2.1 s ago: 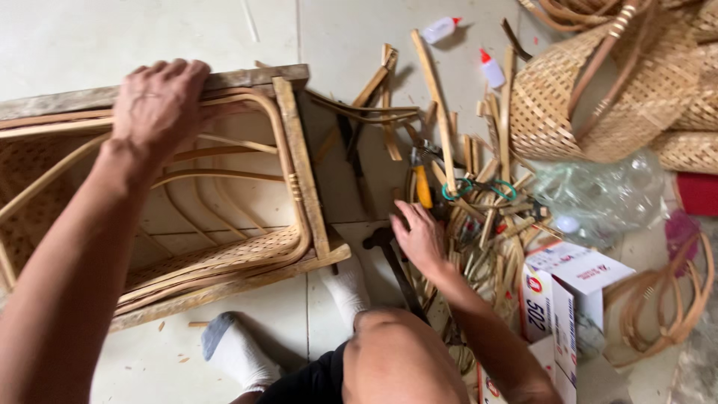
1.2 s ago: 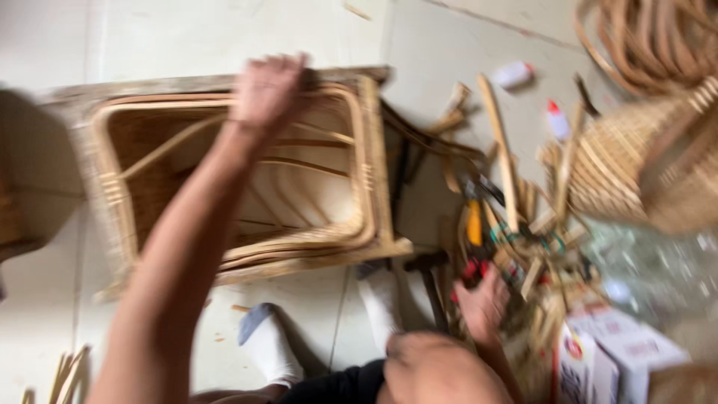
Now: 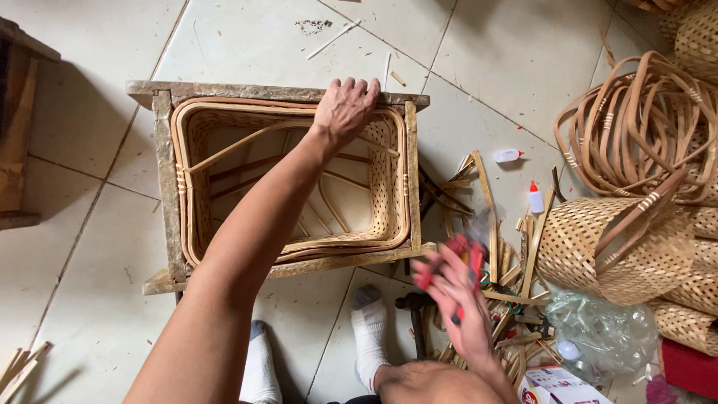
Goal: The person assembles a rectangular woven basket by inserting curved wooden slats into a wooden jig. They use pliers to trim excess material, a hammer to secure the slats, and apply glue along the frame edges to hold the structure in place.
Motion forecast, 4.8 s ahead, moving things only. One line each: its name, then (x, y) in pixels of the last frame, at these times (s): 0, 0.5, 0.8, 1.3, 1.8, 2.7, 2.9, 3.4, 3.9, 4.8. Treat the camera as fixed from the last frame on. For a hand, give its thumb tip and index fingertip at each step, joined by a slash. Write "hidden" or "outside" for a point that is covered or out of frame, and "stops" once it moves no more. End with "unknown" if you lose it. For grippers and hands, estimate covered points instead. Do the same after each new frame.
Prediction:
red and black pliers: (466, 256) (383, 161) (390, 150) (443, 156) (438, 146) (473, 292) (456, 288) (458, 309) stops
curved wooden slat: (491, 211) (491, 211) (491, 211) (491, 211) (491, 211) (491, 211) (491, 211) (491, 211) (491, 211) (420, 193)
left hand: (367, 102)/(373, 72) (383, 107)/(374, 66) (375, 101)/(377, 64) (364, 93)/(358, 69) (344, 94)/(344, 71) (316, 277)/(302, 249) (302, 275)/(288, 225) (180, 208)/(157, 187) (169, 208)/(143, 203) (170, 207)/(143, 196)
right hand: (451, 281)/(443, 253) (383, 170)/(367, 159) (389, 171)/(375, 161) (433, 174)/(417, 184) (435, 170)/(426, 186) (461, 310)/(473, 313) (452, 294)/(466, 286) (422, 173)/(420, 164) (507, 198)/(509, 193) (392, 91)/(370, 79)

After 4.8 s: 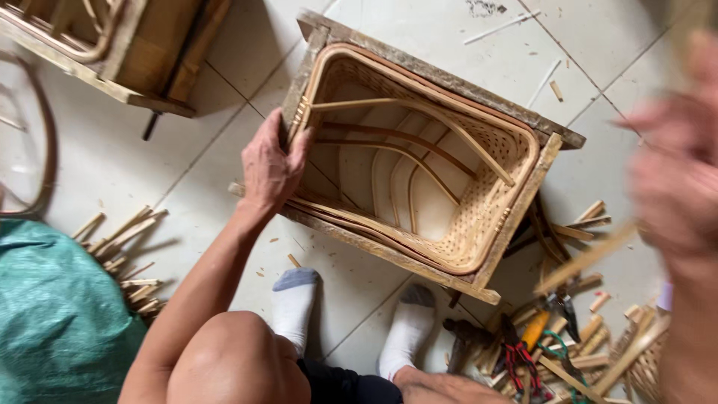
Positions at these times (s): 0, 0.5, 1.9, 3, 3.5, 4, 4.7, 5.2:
ball-peen hammer: (460, 346) (460, 346) (460, 346) (460, 346) (460, 346) (482, 363) (379, 216) (394, 189)
curved wooden slat: (611, 245) (434, 151) (400, 150) (453, 106) stops
left hand: (302, 132)/(285, 112) (292, 132)/(279, 110) (272, 139)/(277, 110) (290, 162)/(276, 155) (300, 146)/(282, 146) (320, 166)/(288, 159) (317, 172)/(293, 168) (334, 147)/(312, 121)
right hand: (624, 104)/(596, 78) (352, 90)/(339, 61) (309, 139)/(295, 127) (544, 205)/(552, 183) (550, 287)/(540, 271) (474, 358)/(478, 351) (391, 187)/(360, 201) (399, 170)/(371, 192)

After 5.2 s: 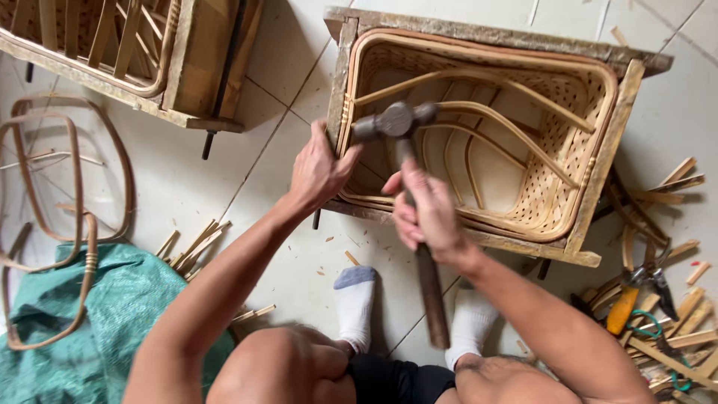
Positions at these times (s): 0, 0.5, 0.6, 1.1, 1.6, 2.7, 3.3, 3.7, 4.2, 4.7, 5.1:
ball-peen hammer: (412, 185) (394, 37) (389, 30) (348, 208) (346, 174) (355, 211) (342, 158) (381, 161) (384, 206) (684, 258) (633, 196)
left hand: (354, 148)/(329, 126) (338, 129)/(323, 99) (340, 128)/(324, 98) (358, 123)/(339, 126) (359, 125)/(340, 127) (361, 121)/(329, 106) (346, 170)/(327, 169) (351, 160)/(320, 148) (343, 156)/(323, 148) (438, 238)/(448, 184) (436, 234)/(443, 197)
right hand: (416, 163)/(392, 190) (380, 27)/(388, 47) (378, 25)/(387, 47) (359, 216)/(360, 191) (356, 187)/(362, 170) (365, 233)/(368, 202) (351, 170)/(360, 163) (380, 165)/(380, 168) (393, 165)/(367, 186) (671, 245)/(638, 243) (632, 200)/(614, 208)

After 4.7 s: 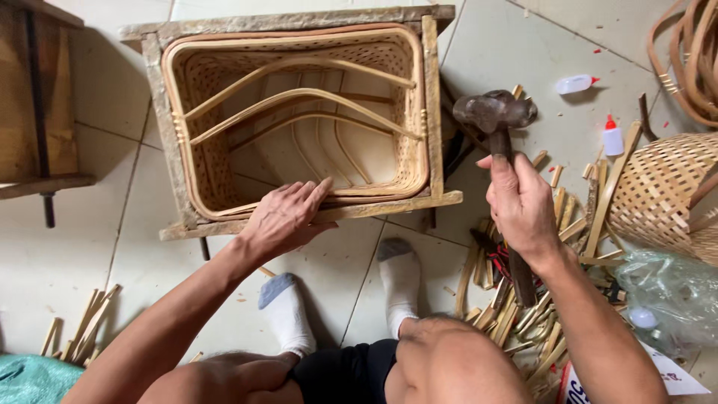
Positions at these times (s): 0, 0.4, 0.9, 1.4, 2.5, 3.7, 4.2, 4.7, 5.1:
red and black pliers: (495, 254) (495, 254) (495, 254) hidden hidden (559, 230) (399, 201) (412, 182) (414, 174)
ball-peen hammer: (505, 168) (465, 134) (471, 95) (499, 252) (460, 284) stops
left hand: (334, 225)/(324, 174) (333, 222)/(326, 186) (328, 216)/(322, 190) (382, 190)/(381, 180) (429, 172)/(414, 169) (467, 129)/(458, 136) (458, 132)/(443, 133) (460, 136)/(445, 142) (466, 140)/(447, 143)
right hand: (493, 161)/(478, 170) (465, 137)/(462, 149) (443, 42)/(443, 66) (488, 263)/(487, 255) (481, 238)/(491, 225) (558, 262)/(529, 242) (393, 215)/(388, 177) (408, 188)/(398, 160) (410, 184)/(401, 163)

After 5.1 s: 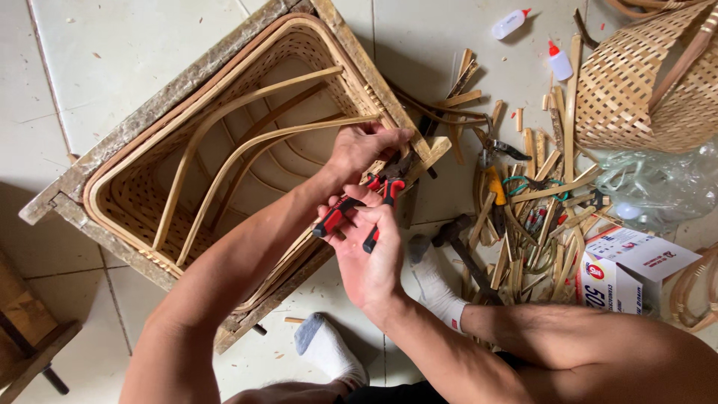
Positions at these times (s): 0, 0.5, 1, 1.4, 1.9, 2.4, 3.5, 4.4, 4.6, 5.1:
red and black pliers: (370, 200) (382, 210) (496, 133) (439, 119) (412, 121) (417, 115) (464, 189) (464, 206) stops
curved wooden slat: (447, 119) (447, 119) (447, 119) (447, 119) (447, 119) (447, 119) (447, 119) (447, 119) (459, 102) (492, 55)
left hand: (409, 132)/(393, 141) (409, 136)/(395, 146) (398, 172)/(393, 166) (392, 176)/(384, 173) (388, 180)/(381, 177) (389, 190)/(377, 165) (270, 129)/(212, 85) (203, 88)/(165, 72) (252, 118)/(195, 80) (347, 246)/(328, 219)
right hand: (371, 209)/(355, 190) (388, 232)/(362, 210) (558, 147)/(519, 120) (485, 105)/(448, 87) (444, 100)/(426, 86) (458, 88)/(451, 71) (466, 221)/(475, 201) (464, 182)/(470, 174) (442, 110)/(442, 101) (481, 67)/(484, 59)

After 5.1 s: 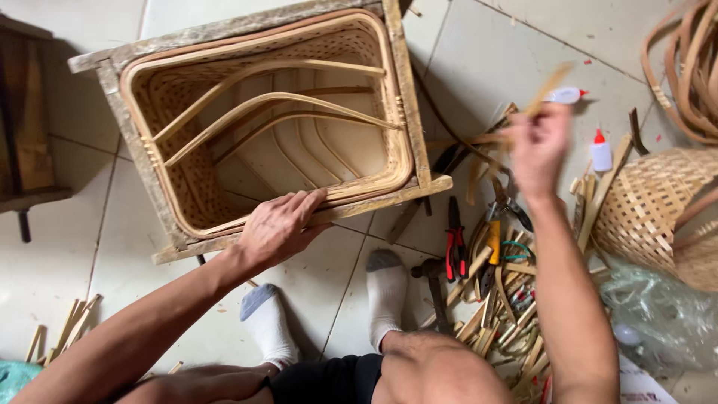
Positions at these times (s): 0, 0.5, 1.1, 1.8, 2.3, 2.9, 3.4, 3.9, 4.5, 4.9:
curved wooden slat: (536, 107) (411, 79) (521, 112) (503, 82) (210, 113) (199, 164) (209, 165) (272, 144) stops
left hand: (328, 225)/(321, 193) (331, 230)/(325, 198) (328, 238)/(327, 204) (173, 204)/(124, 183) (163, 205)/(114, 188) (153, 214)/(101, 196) (151, 214)/(135, 194) (171, 208)/(104, 190) (320, 242)/(321, 190) (312, 236)/(311, 208)
right hand: (522, 116)/(528, 110) (413, 61)/(417, 20) (514, 66)/(520, 37) outside (135, 143)/(107, 125) (148, 194)/(132, 187) (162, 201)/(152, 196) (404, 60)/(419, 53) (482, 124)/(484, 106) (463, 186)/(445, 169)

